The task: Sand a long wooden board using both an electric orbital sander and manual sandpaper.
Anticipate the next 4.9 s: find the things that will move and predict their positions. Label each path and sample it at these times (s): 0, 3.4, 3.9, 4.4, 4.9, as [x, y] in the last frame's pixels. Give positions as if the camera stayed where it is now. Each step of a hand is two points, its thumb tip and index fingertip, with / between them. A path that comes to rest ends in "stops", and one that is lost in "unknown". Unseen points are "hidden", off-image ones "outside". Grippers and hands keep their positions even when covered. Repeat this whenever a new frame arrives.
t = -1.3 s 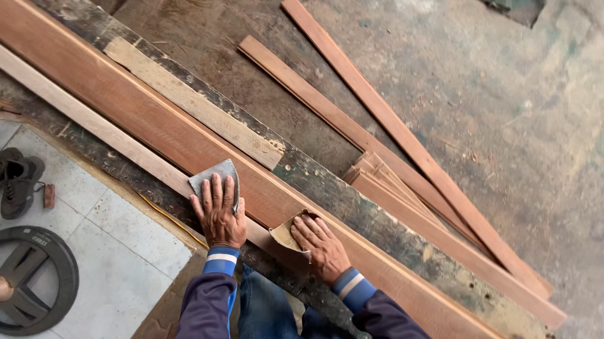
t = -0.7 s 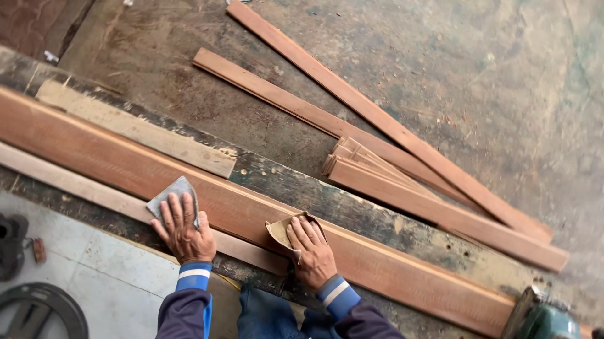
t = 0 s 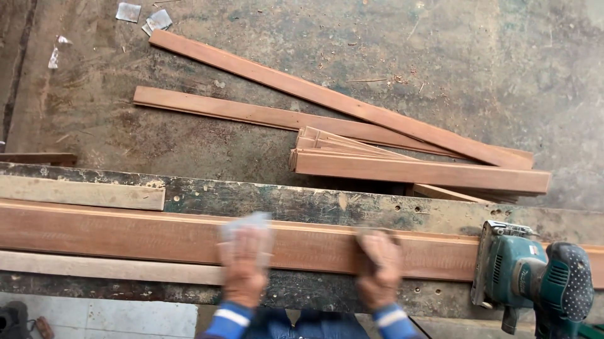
gray sandpaper sheet: [245, 237] outside hidden hidden hidden
curled brown-backed sandpaper: [372, 250] outside hidden hidden hidden
left hand: [249, 255]/[259, 230] outside [42, 218]/[43, 194] [221, 282]/[241, 260] [378, 289]/[414, 283]
right hand: [362, 247]/[357, 230] [107, 269]/[101, 263] outside outside outside

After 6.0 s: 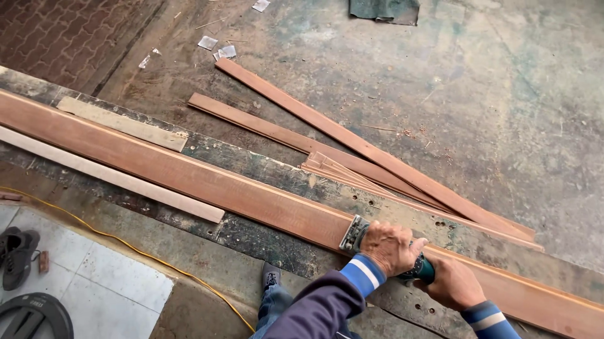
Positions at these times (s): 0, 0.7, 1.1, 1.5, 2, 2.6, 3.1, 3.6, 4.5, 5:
teal electric orbital sander: [389, 251] [349, 235] [320, 223] [296, 213] [253, 201] [294, 204] [376, 229] [389, 245] [266, 210] [218, 193]
left hand: [426, 240]/[406, 243] [349, 207]/[338, 216] [312, 193]/[304, 203] [284, 181]/[281, 194] [242, 170]/[239, 187] [284, 170]/[280, 187] [374, 197]/[365, 213] [392, 222]/[380, 233] [243, 178]/[240, 191] [198, 161]/[196, 172]
right hand: [417, 284]/[421, 264] [369, 261]/[374, 244] [338, 244]/[338, 225] [312, 233]/[310, 214] [271, 216]/[270, 202] [311, 222]/[308, 204] [395, 255]/[400, 243] [407, 275]/[410, 252] [273, 228]/[276, 211] [225, 210]/[229, 197]

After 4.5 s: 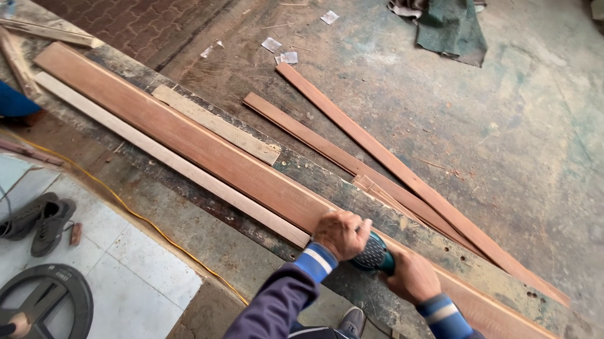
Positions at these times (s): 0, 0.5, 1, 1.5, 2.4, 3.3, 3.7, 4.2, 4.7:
teal electric orbital sander: [364, 249] [315, 219] [390, 261] [352, 241] [428, 265] [340, 212] [265, 170] [201, 134] [272, 170]
left hand: [368, 220]/[357, 230] [318, 191]/[310, 200] [399, 235]/[383, 247] [351, 211]/[342, 225] [442, 235]/[427, 247] [341, 180]/[332, 191] [263, 138]/[257, 150] [200, 105]/[198, 117] [273, 141]/[269, 153]
right hand: [382, 275]/[385, 256] [333, 246]/[338, 231] [407, 291]/[415, 272] [373, 265]/[374, 248] [448, 294]/[449, 275] [359, 234]/[365, 220] [284, 192]/[288, 178] [232, 155]/[231, 148] [292, 192]/[294, 185]

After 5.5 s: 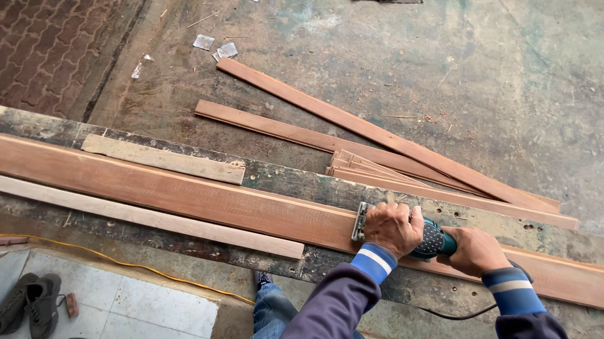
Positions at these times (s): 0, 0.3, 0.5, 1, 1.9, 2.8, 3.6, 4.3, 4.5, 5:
teal electric orbital sander: [413, 235] [383, 230] [351, 221] [261, 208] [108, 187] [225, 207] [281, 228] [226, 208] [277, 212] [403, 239]
left hand: [417, 208]/[404, 217] [381, 202]/[371, 213] [345, 194]/[336, 206] [243, 177]/[241, 192] [84, 157]/[93, 176] [206, 175]/[211, 183] [260, 197]/[261, 212] [211, 179]/[212, 190] [265, 180]/[262, 191] [402, 209]/[391, 222]
right hand: [439, 260]/[438, 240] [411, 252]/[406, 228] [382, 242]/[375, 217] [291, 224]/[288, 203] [141, 199]/[145, 186] [255, 223]/[259, 207] [309, 245]/[313, 227] [255, 225]/[258, 210] [304, 228]/[306, 214] [422, 262]/[428, 243]

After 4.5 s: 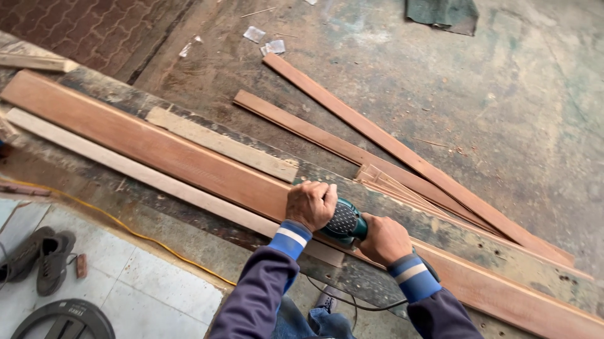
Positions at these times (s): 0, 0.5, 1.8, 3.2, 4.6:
teal electric orbital sander: [335, 218] [451, 269] [400, 255] outside [338, 234]
left hand: [334, 185]/[326, 195] [460, 239]/[445, 250] [387, 221]/[384, 224] outside [368, 229]/[340, 201]
right hand: [358, 239]/[361, 225] [465, 295]/[472, 277] [424, 277]/[425, 270] outside [356, 240]/[365, 229]

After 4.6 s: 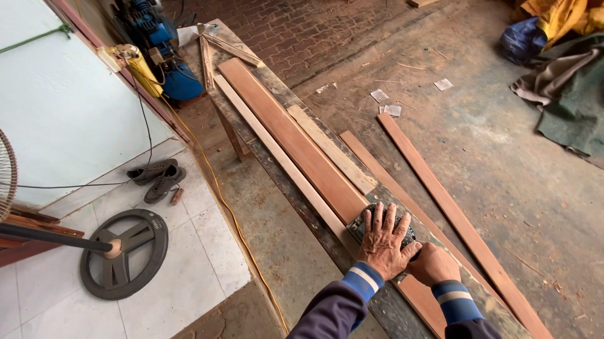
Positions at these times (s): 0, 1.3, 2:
teal electric orbital sander: [389, 243] [283, 109] [250, 76]
left hand: [419, 243]/[405, 211] [291, 99]/[289, 87] [257, 63]/[251, 67]
right hand: [402, 261]/[414, 258] [292, 121]/[304, 126] [254, 88]/[257, 89]

